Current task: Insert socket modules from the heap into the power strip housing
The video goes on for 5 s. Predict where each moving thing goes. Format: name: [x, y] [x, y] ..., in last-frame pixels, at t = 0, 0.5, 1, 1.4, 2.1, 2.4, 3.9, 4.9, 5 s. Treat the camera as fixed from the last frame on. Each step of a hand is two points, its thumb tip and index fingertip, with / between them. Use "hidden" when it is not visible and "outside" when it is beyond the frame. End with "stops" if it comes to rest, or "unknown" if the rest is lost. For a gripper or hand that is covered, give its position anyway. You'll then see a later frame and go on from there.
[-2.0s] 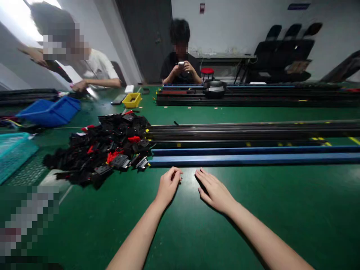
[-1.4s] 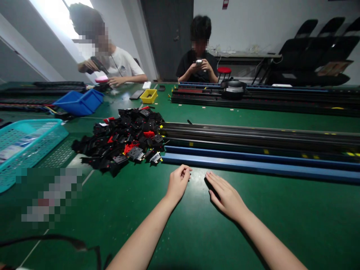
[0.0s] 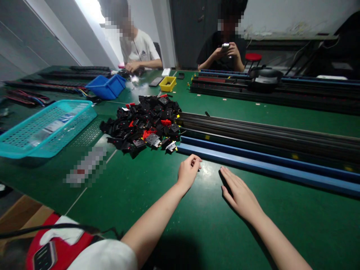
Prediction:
left hand: [199, 160]/[202, 163] [200, 161]/[203, 164] [200, 161]/[203, 164] [200, 161]/[203, 164] [201, 160]/[203, 164] [201, 161]/[203, 164] [197, 157]/[200, 160] [169, 147]/[170, 145] [171, 148]/[171, 144]
right hand: [224, 187]/[220, 169] [223, 187]/[220, 169] [223, 187]/[219, 170] [223, 187]/[219, 170] [223, 187]/[219, 171] [223, 187]/[218, 171] [223, 187]/[219, 170] [209, 158]/[204, 151] [208, 157]/[204, 150]

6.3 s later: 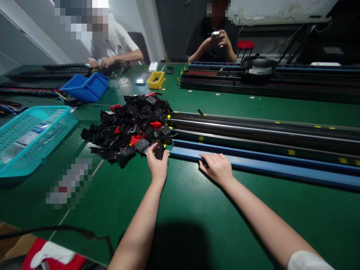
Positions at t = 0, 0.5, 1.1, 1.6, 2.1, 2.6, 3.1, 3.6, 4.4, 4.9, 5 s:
grey-faced black socket module: [159, 151] [163, 145] [165, 146] [166, 147] [167, 147] [168, 147] [170, 147] [169, 148] [168, 148] [174, 149] [174, 149]
left hand: [166, 151]/[156, 145] [170, 144]/[164, 138] [164, 141]/[165, 138] [164, 142]/[166, 141] [165, 141]/[166, 140] [160, 141]/[167, 141] [167, 143]/[168, 141] [172, 146]/[168, 140] [173, 145]/[168, 140] [175, 147]/[170, 146] [175, 148]/[169, 150]
right hand: [201, 160]/[200, 156] [200, 162]/[200, 158] [200, 163]/[201, 152] [201, 163]/[201, 156] [201, 163]/[202, 157] [200, 163]/[202, 157] [200, 163]/[202, 146] stops

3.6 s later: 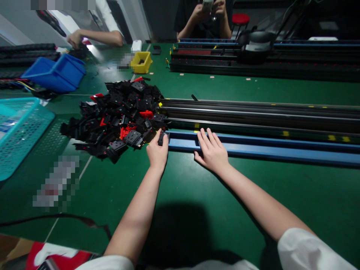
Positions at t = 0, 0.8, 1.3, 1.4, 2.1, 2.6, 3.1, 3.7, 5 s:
grey-faced black socket module: [163, 138] [162, 138] [168, 139] [168, 139] [169, 138] [180, 139] [184, 138] [211, 140] [211, 141]
left hand: [166, 136]/[161, 129] [167, 135]/[161, 129] [169, 137]/[164, 136] [170, 137]/[164, 140] [172, 137]/[164, 141] [175, 137]/[173, 140] [160, 133]/[166, 137] [161, 133]/[167, 138] [154, 135]/[159, 136]
right hand: [197, 151]/[198, 133] [196, 151]/[198, 133] [197, 151]/[198, 133] [196, 151]/[198, 133] [197, 151]/[198, 132] [192, 154]/[190, 136] [185, 160]/[179, 143] [205, 161]/[206, 142] [204, 157]/[199, 141]

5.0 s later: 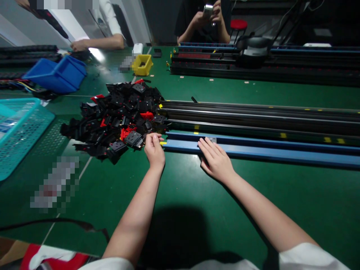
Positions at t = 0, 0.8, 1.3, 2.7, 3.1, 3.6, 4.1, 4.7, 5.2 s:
grey-faced black socket module: hidden [153, 139] [154, 137] [160, 138] [161, 138] [160, 138] [160, 138] [162, 138] [166, 138]
left hand: [154, 136]/[160, 137] [156, 139]/[157, 135] [159, 138]/[154, 132] [146, 130]/[159, 130] [146, 131]/[160, 131] [147, 131]/[158, 131] [150, 132]/[158, 131] [153, 132]/[161, 131] [159, 133]/[167, 133]

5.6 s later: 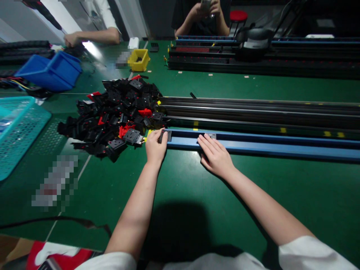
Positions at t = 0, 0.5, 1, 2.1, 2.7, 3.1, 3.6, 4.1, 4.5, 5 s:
grey-faced black socket module: [166, 136] [168, 136] [169, 136] [179, 136] [196, 137] [198, 137] hidden hidden hidden hidden
left hand: [166, 133]/[166, 130] [170, 134]/[162, 139] [170, 134]/[162, 141] [157, 130]/[162, 134] [158, 131]/[163, 135] [158, 131]/[164, 135] [158, 131]/[164, 135] [159, 131]/[164, 135] [159, 131]/[164, 135] [155, 130]/[161, 133]
right hand: [204, 155]/[199, 139] [204, 155]/[199, 138] [204, 155]/[199, 138] [179, 158]/[171, 142] [194, 147]/[187, 143] [197, 147]/[191, 144] [196, 149]/[191, 138] [194, 149]/[193, 133] stops

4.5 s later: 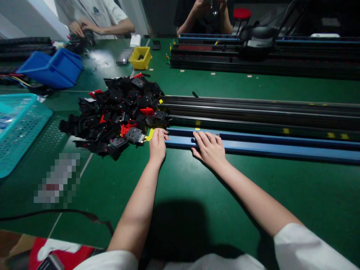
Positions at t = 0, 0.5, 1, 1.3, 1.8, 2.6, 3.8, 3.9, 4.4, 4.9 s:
black socket module with yellow tabs: hidden hidden [157, 127] [157, 128] [161, 130] [161, 132] [160, 135] [161, 135] stops
left hand: [161, 130]/[166, 134] [157, 128]/[163, 132] [156, 127]/[160, 122] [163, 131]/[162, 123] [165, 131]/[163, 125] [163, 131]/[156, 125] [147, 127]/[158, 129] [148, 127]/[158, 129] [148, 125]/[162, 128] [149, 126]/[163, 127]

